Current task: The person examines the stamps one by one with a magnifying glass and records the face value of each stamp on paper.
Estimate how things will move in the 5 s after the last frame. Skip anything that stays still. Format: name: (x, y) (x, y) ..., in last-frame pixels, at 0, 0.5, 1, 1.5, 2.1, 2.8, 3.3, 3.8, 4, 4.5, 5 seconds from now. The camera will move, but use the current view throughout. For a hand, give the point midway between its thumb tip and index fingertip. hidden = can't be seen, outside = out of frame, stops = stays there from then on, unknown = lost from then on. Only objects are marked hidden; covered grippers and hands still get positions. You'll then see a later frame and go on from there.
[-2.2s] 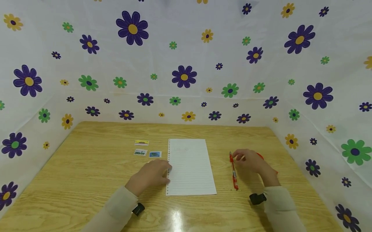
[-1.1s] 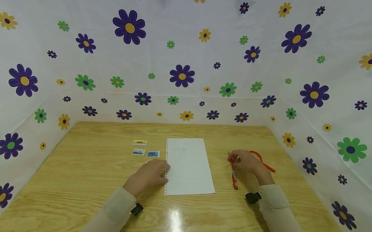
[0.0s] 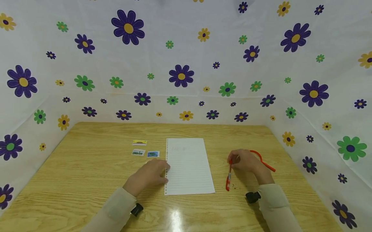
red pen: (230, 173) (232, 175) (230, 173) (232, 164) (231, 157) (230, 143) (222, 142) (209, 139) stops
right hand: (229, 164) (229, 164) (229, 163) (231, 158) (228, 155) (222, 151) (213, 147) (200, 145) (198, 144) (196, 144) (195, 144)

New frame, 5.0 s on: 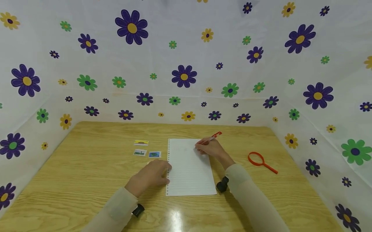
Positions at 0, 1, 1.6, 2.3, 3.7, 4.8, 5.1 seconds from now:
red pen: (209, 140) (209, 140) (208, 140) (208, 140) (209, 139) (211, 142) (214, 147)
right hand: (197, 145) (197, 145) (197, 145) (197, 147) (198, 145) (199, 147) (207, 147)

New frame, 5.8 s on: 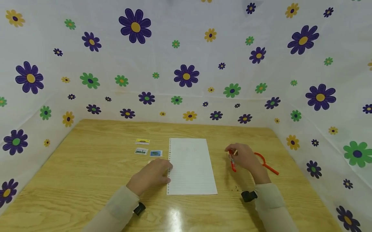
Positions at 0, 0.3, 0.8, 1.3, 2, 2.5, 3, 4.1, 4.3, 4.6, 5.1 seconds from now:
red pen: (231, 160) (233, 162) (236, 162) (237, 169) (238, 172) stops
right hand: (227, 153) (229, 152) (231, 153) (233, 156) (234, 159) (233, 161) (233, 161) (234, 161) (234, 162) (234, 162) (235, 159)

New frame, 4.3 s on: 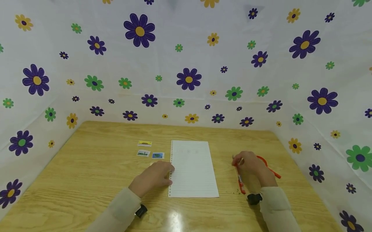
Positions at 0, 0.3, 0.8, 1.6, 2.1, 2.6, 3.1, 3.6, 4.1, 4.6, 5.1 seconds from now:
red magnifying glass: (265, 166) (265, 166) (265, 166) (265, 166) (265, 166) (265, 166) (264, 166) (264, 167) (262, 168) (256, 165) (244, 156)
left hand: (174, 177) (174, 176) (175, 175) (169, 164) (145, 149) (142, 150) stops
right hand: (236, 165) (236, 165) (237, 162) (238, 159) (252, 160) (257, 161) (260, 164) (264, 166) (263, 168) (256, 165) (245, 158)

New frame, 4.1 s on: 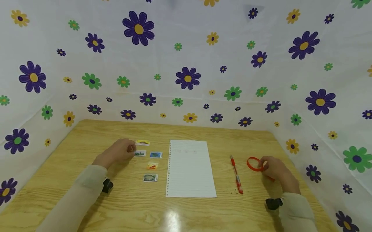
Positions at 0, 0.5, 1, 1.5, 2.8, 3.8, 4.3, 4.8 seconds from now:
red magnifying glass: (260, 168) (254, 165) (243, 156) (223, 151) (185, 149) (160, 152) (153, 154) (151, 154)
right hand: (260, 168) (254, 165) (243, 158) (224, 152) (188, 148) (163, 151) (157, 154) (155, 154)

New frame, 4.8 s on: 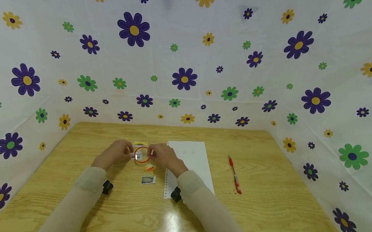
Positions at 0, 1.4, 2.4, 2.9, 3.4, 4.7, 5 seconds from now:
red magnifying glass: (148, 156) (151, 157) (198, 148) (214, 150) (233, 152) (256, 158) (258, 160)
right hand: (153, 156) (155, 157) (200, 148) (215, 150) (232, 153) (256, 159) (258, 160)

